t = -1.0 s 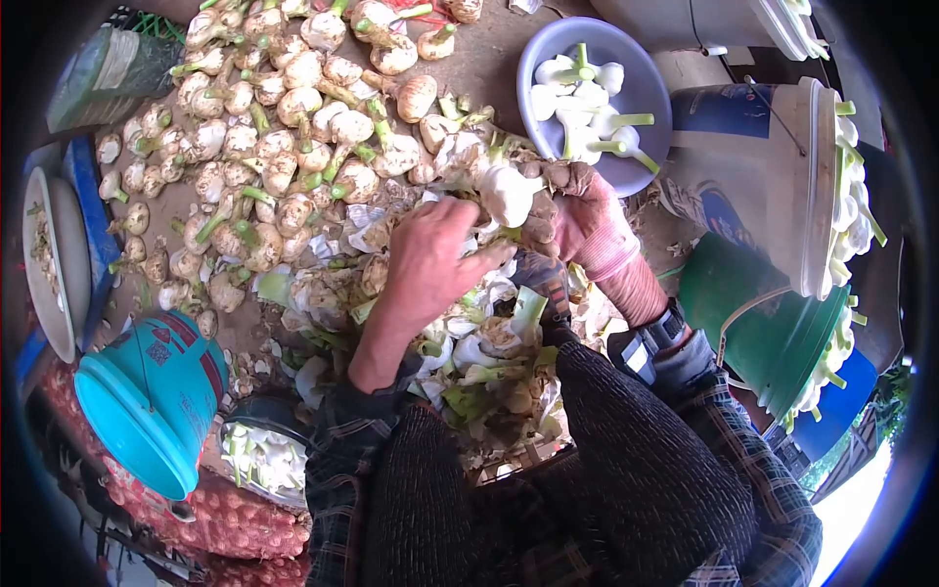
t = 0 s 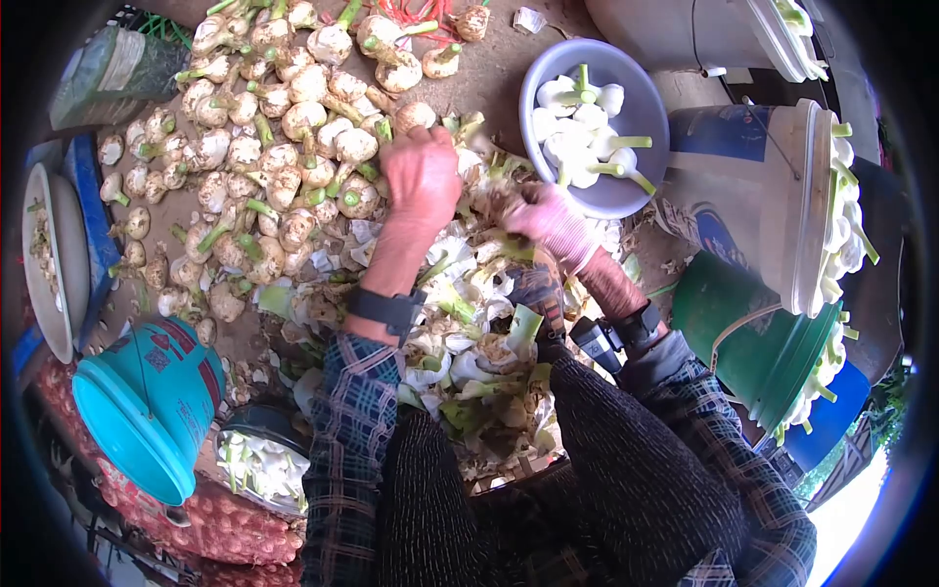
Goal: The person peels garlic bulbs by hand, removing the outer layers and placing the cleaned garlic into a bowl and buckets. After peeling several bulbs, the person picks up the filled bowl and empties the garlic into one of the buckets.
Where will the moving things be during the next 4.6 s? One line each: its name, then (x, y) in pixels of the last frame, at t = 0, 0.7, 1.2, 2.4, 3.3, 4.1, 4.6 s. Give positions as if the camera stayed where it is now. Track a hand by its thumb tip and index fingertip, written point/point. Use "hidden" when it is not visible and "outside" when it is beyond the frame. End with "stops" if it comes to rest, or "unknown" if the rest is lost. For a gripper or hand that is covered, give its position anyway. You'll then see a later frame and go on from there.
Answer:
large garlic bulb with green stem: (437, 142) (460, 249) (448, 268) (453, 256) (447, 261) (460, 236) (544, 117)
left hand: (439, 171)/(428, 144) (472, 264)/(451, 222) (413, 245)/(449, 249) (440, 271)/(433, 239) (428, 264)/(430, 238) (430, 255)/(420, 267) (413, 270)/(402, 261)
right hand: (502, 213)/(503, 206) (495, 228)/(492, 236) (468, 225)/(454, 216) (488, 302)/(474, 279) (482, 292)/(477, 283) (507, 258)/(489, 265) (566, 163)/(511, 164)

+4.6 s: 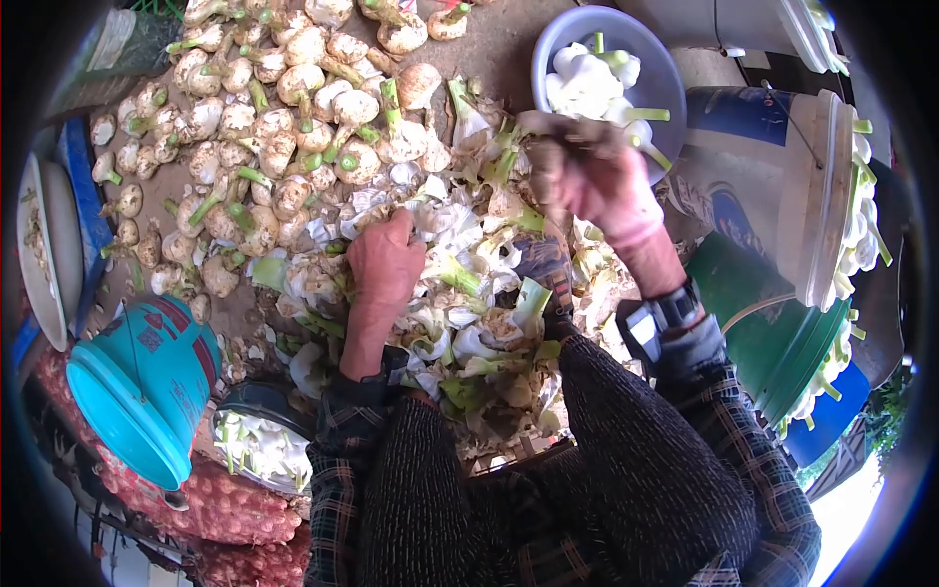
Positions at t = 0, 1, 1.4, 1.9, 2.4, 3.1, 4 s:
small garlic bulb with stem: (433, 156) (399, 187) (388, 223) (397, 223) (400, 216) (408, 220) (406, 240)
left hand: (415, 240)/(404, 230) (411, 205)/(390, 177) (396, 231)/(390, 196) (398, 229)/(400, 193) (413, 226)/(402, 190) (388, 215)/(398, 198) (380, 211)/(399, 204)
right hand: (585, 127)/(524, 126) (425, 174)/(424, 185) (422, 193)/(425, 236) (447, 199)/(439, 241) (447, 203)/(437, 230) (443, 230)/(442, 230) (452, 236)/(424, 212)

